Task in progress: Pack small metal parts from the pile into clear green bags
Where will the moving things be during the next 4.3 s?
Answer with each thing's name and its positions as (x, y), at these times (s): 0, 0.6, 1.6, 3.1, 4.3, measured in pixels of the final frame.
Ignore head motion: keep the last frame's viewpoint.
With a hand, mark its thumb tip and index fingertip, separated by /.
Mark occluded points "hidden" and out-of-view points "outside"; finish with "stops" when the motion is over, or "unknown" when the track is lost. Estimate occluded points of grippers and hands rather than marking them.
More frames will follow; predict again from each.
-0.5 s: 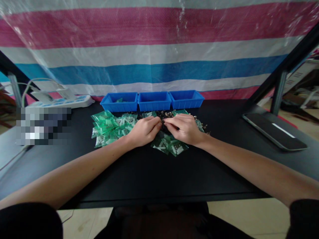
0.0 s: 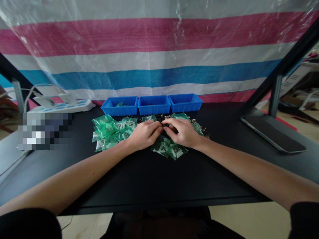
left hand: (161, 128)/(159, 133) (162, 129)/(161, 134) (163, 130)/(159, 136) (161, 128)/(161, 126) (159, 127)/(159, 129)

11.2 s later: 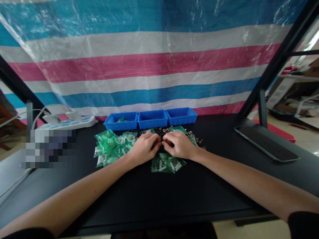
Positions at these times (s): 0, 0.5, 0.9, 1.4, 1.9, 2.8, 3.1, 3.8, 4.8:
small dark metal part: (162, 141) (163, 140) (162, 128) (163, 111) hidden hidden hidden hidden hidden
left hand: (159, 143)/(159, 144) (159, 143)/(159, 144) (160, 145)/(161, 143) (161, 145)/(160, 146) (159, 144)/(164, 143) (163, 146)/(163, 147) (164, 148)/(164, 147) (164, 151)/(167, 152) (167, 153)/(167, 154)
right hand: (163, 142)/(165, 145) (164, 141)/(165, 143) (163, 130)/(164, 132) (162, 113)/(163, 110) (172, 141)/(173, 143) (165, 149)/(167, 147) (168, 147)/(168, 148) stops

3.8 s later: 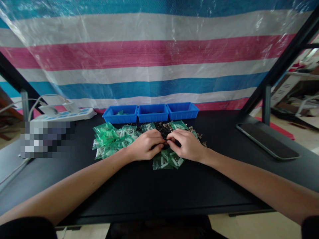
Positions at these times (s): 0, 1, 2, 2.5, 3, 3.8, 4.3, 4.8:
left hand: (164, 145)/(167, 147) (167, 147)/(166, 148) (165, 141)/(161, 147) (163, 141)/(164, 143) stops

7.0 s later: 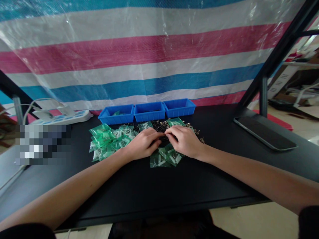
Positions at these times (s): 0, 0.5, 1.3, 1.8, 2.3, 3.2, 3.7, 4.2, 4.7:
left hand: (160, 141)/(166, 136) (159, 138)/(161, 136) (158, 138)/(159, 138) (159, 139)/(160, 138) (159, 139)/(160, 139) (158, 138)/(160, 136) stops
right hand: (168, 134)/(165, 136) (165, 138)/(162, 139) (166, 138)/(165, 138) (166, 137)/(165, 139) (165, 140)/(166, 142) stops

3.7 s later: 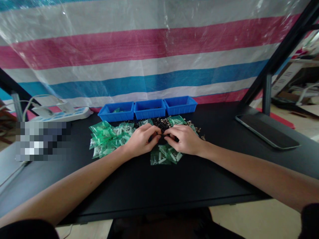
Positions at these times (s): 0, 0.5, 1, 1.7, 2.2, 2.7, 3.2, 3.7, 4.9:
right hand: (165, 137)/(164, 136) (165, 137)/(163, 135) (164, 138)/(166, 139) (164, 139)/(168, 140) (166, 140)/(167, 140) (165, 140)/(166, 140) (164, 142)/(164, 141) (165, 141)/(165, 141) (163, 144)/(166, 143)

